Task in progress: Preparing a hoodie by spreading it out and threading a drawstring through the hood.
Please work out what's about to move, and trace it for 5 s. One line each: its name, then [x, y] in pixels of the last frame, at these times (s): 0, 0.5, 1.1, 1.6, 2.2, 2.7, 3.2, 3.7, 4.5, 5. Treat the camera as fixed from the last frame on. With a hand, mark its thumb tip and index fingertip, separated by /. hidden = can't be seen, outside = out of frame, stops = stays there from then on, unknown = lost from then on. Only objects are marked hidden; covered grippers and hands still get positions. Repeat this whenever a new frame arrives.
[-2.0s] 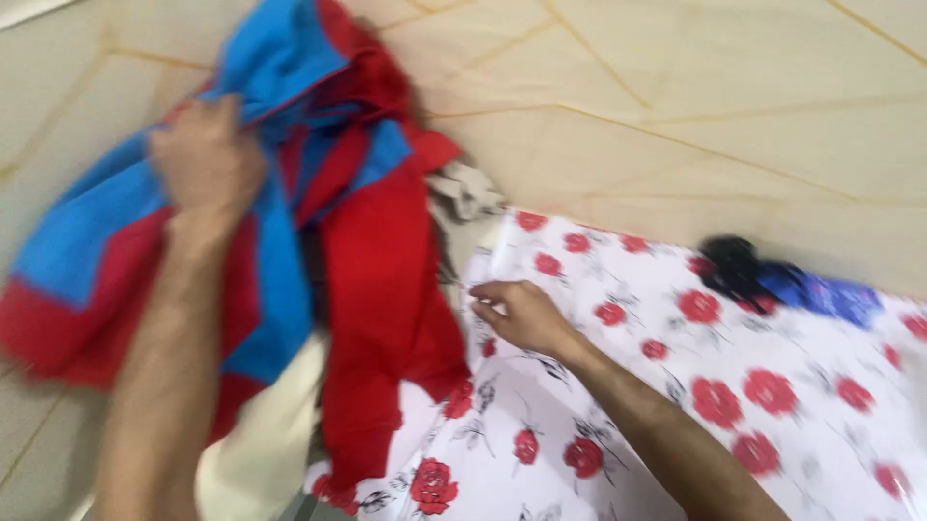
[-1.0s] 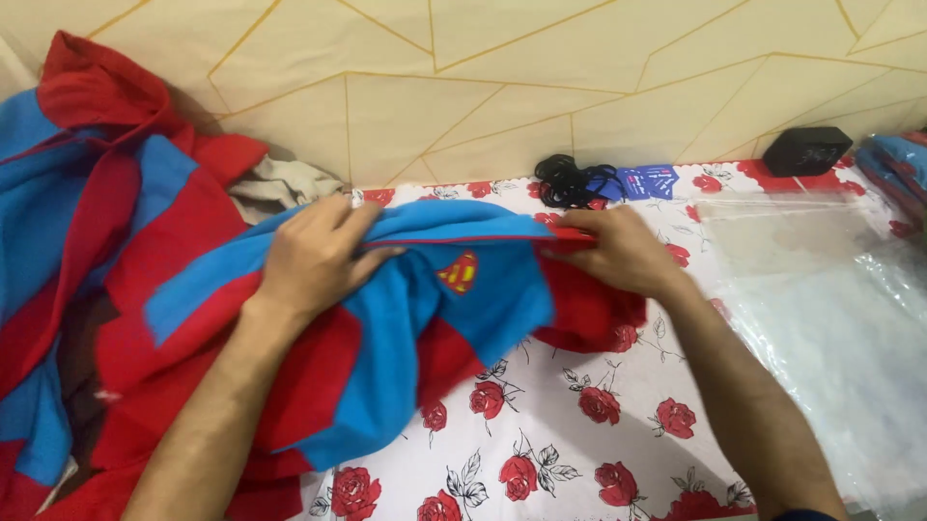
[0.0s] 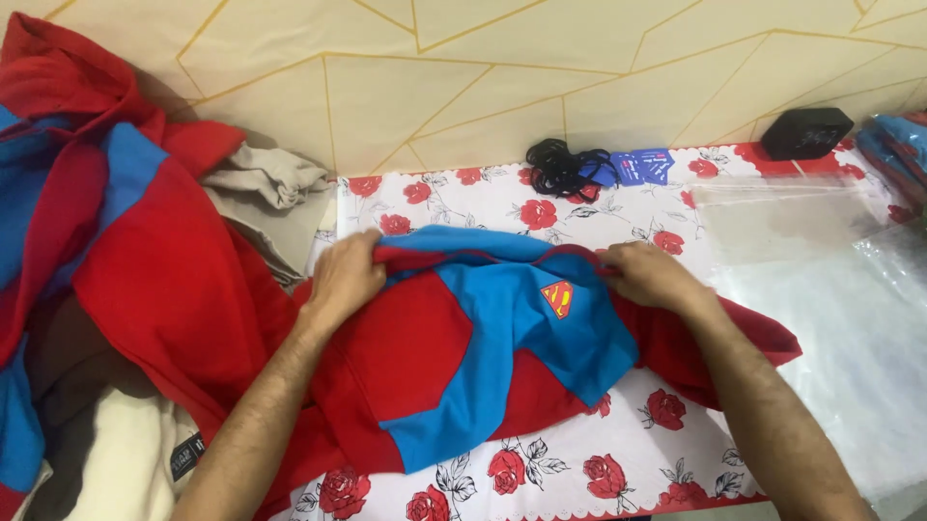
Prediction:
red and blue Superman hoodie: [478, 347] [496, 331] [501, 312] [504, 309] [497, 313] [499, 328] [503, 344] [511, 345] [516, 314] [518, 296]
left hand: [379, 266]/[382, 246] [412, 220]/[419, 196] [405, 207]/[398, 169] [483, 270]/[474, 233] [463, 272]/[450, 274] [463, 288]/[462, 263] [505, 264]/[502, 254] [501, 249]/[518, 233] [471, 217]/[429, 215] [407, 200]/[390, 199]
right hand: [609, 279]/[594, 267] [653, 245]/[634, 286] [596, 243]/[595, 247] [591, 227]/[588, 234] [587, 238]/[589, 236] [569, 297]/[566, 297] [535, 290]/[521, 287] [520, 281]/[515, 273] [647, 183]/[672, 171] [738, 120]/[711, 93]

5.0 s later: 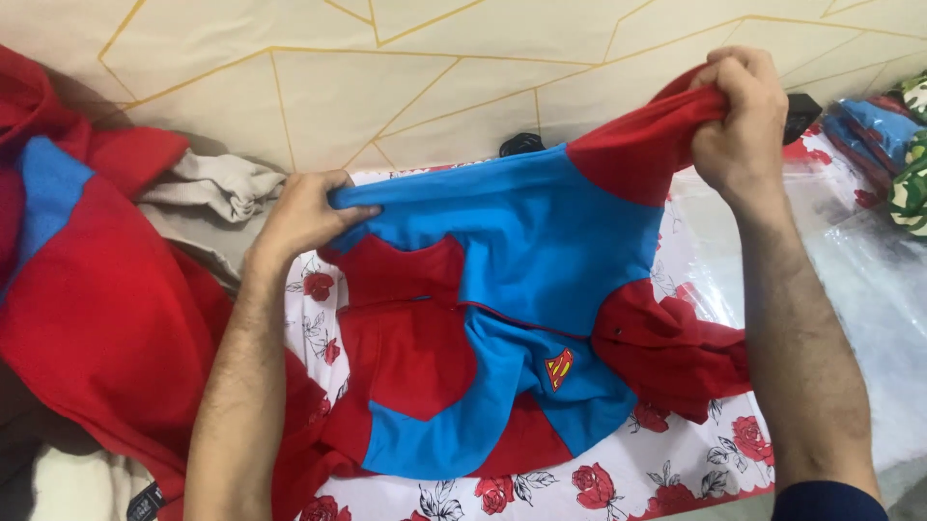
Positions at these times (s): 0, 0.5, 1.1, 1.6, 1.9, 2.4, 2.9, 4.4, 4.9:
red and blue Superman hoodie: [500, 311] [485, 304] [485, 305] [479, 296] [478, 299] [475, 303] [478, 299] [472, 323] [478, 317]
left hand: [375, 212]/[358, 211] [377, 190]/[354, 188] [354, 192]/[352, 185] [344, 212]/[326, 208] [331, 190]/[328, 188] [333, 200]/[320, 199] [437, 273]/[419, 238] [393, 445]/[412, 393] [325, 420]/[376, 383]
right hand: [720, 120]/[693, 93] [604, 114]/[600, 86] [591, 179]/[591, 189] [595, 176]/[617, 181] [588, 190]/[610, 181] [588, 190]/[615, 189] [545, 246]/[558, 212] [630, 433]/[594, 396] [653, 410]/[638, 421]

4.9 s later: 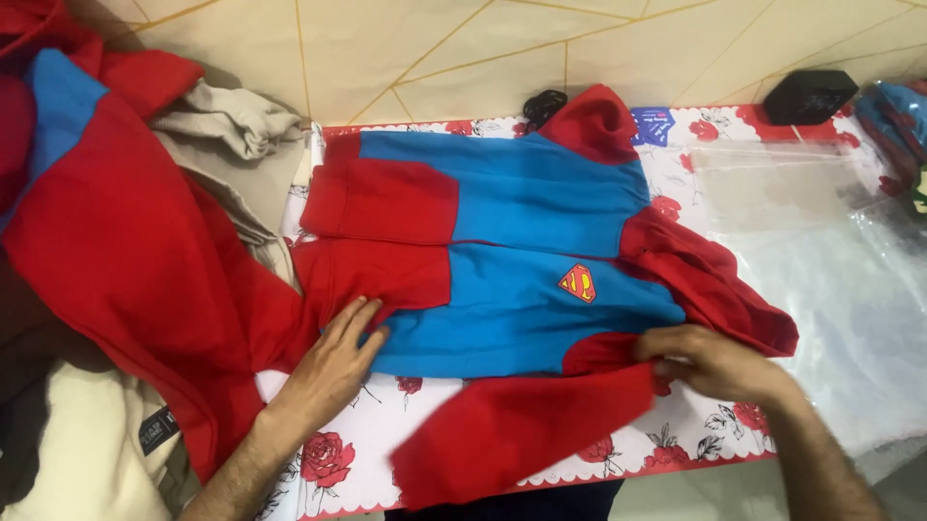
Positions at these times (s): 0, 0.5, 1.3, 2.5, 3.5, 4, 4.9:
red and blue Superman hoodie: [492, 268] [490, 265] [498, 273] [474, 277] [455, 283] stops
left hand: [335, 358]/[387, 326] [338, 372]/[336, 316] [317, 394]/[331, 381] [382, 287]/[376, 248] [438, 253]/[431, 221] [447, 232]/[435, 210] [512, 121]/[506, 161]
right hand: [659, 370]/[643, 378] [630, 349]/[624, 326] [604, 426]/[576, 387] [515, 299]/[525, 252] [494, 294]/[495, 249] [568, 206]/[579, 186] [554, 116]/[550, 120]

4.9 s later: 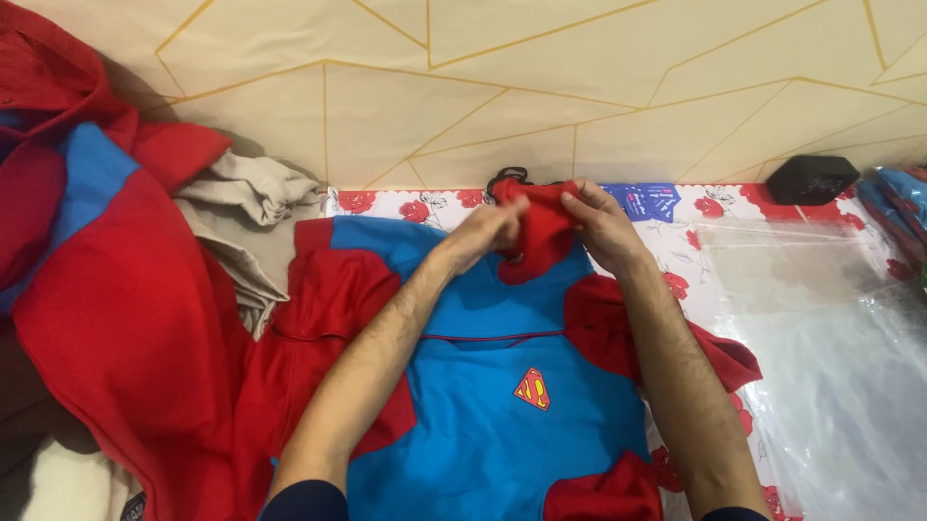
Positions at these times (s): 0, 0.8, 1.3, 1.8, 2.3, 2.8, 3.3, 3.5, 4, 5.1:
single black drawstring: hidden hidden hidden hidden hidden hidden hidden hidden [549, 200] [473, 316]
bundle of black drawstrings: [507, 179] [507, 179] [507, 179] [507, 179] [507, 179] [507, 179] [542, 184] [540, 183] [559, 199] [571, 217]
left hand: [523, 202]/[516, 237] [431, 136]/[414, 103] [376, 169]/[406, 140] [372, 193]/[357, 166] [494, 222]/[470, 181] [462, 261]/[483, 243] [536, 257]/[529, 227] [539, 264]/[532, 236] [543, 229]/[524, 176] [507, 329]/[524, 311]
right hand: [563, 195]/[559, 198] [533, 217]/[528, 213] [534, 208]/[533, 196] [548, 246]/[548, 228] [565, 219]/[566, 210] [577, 228]/[583, 218] [546, 205]/[547, 195] [538, 200]/[536, 195] [572, 192]/[569, 184] [522, 330]/[524, 324]

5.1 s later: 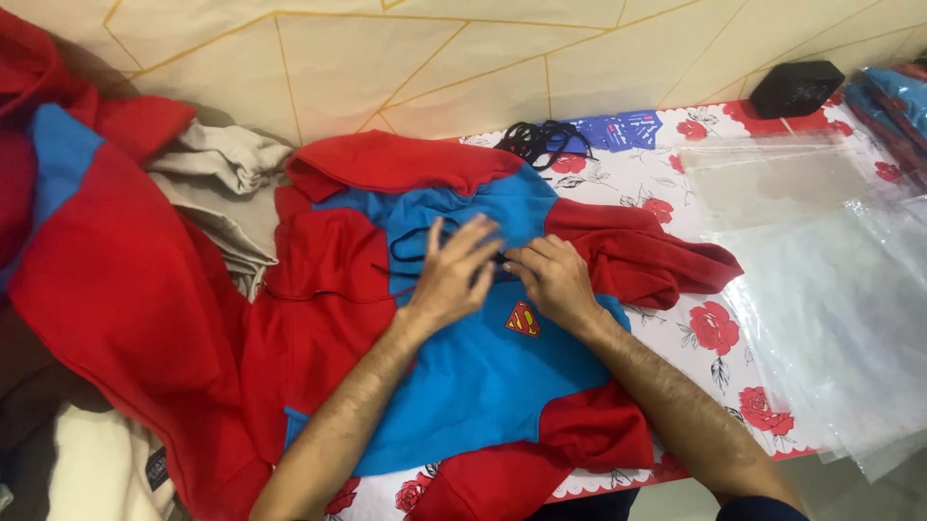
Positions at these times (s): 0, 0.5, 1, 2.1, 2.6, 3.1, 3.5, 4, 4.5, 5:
single black drawstring: [456, 255] [459, 260] [458, 260] [471, 264] [470, 258] stops
left hand: [489, 263]/[505, 243] [505, 277]/[501, 262] [504, 274]/[500, 279] [471, 254]/[474, 257] [463, 244]/[466, 249] [471, 249]/[473, 250] [475, 260]/[481, 256] [484, 263]/[485, 265] [492, 264]/[491, 267] [466, 251]/[467, 255]
right hand: [506, 263]/[508, 258] [516, 265]/[514, 264] [515, 276]/[519, 280] [557, 245]/[558, 246] [567, 240]/[563, 243] [578, 227]/[585, 242] [582, 240]/[593, 250] [556, 240]/[571, 262] [525, 270]/[512, 247] [545, 244]/[545, 214]

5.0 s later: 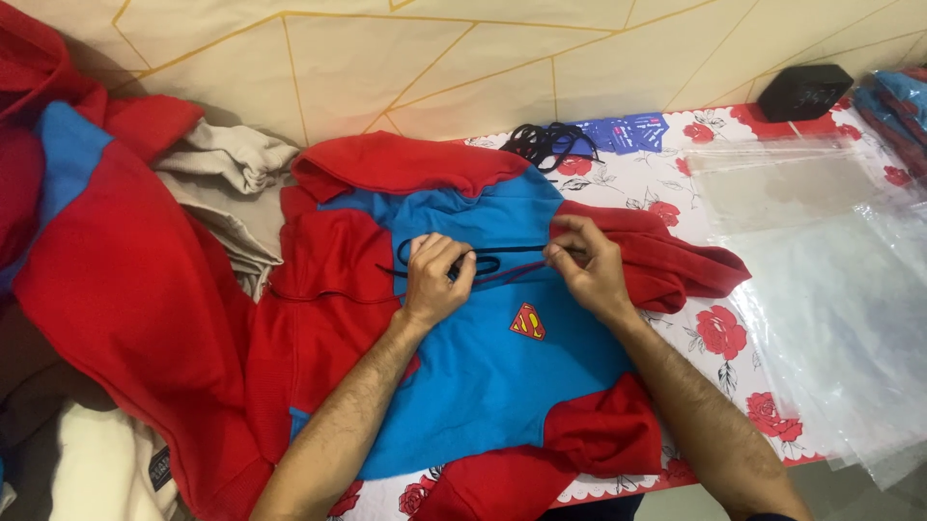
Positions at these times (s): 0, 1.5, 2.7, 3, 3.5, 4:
single black drawstring: [478, 258] [483, 264] [491, 264] [490, 262] [492, 249] [502, 269]
left hand: [471, 253]/[472, 257] [475, 266]/[478, 268] [503, 275]/[497, 277] [496, 269]/[494, 276] [472, 255]/[472, 266] [500, 277]/[497, 279]
right hand: [551, 247]/[551, 217] [554, 249]/[561, 252] [515, 279]/[515, 279] [536, 258]/[538, 262] [618, 213]/[621, 217] [511, 285]/[504, 271]

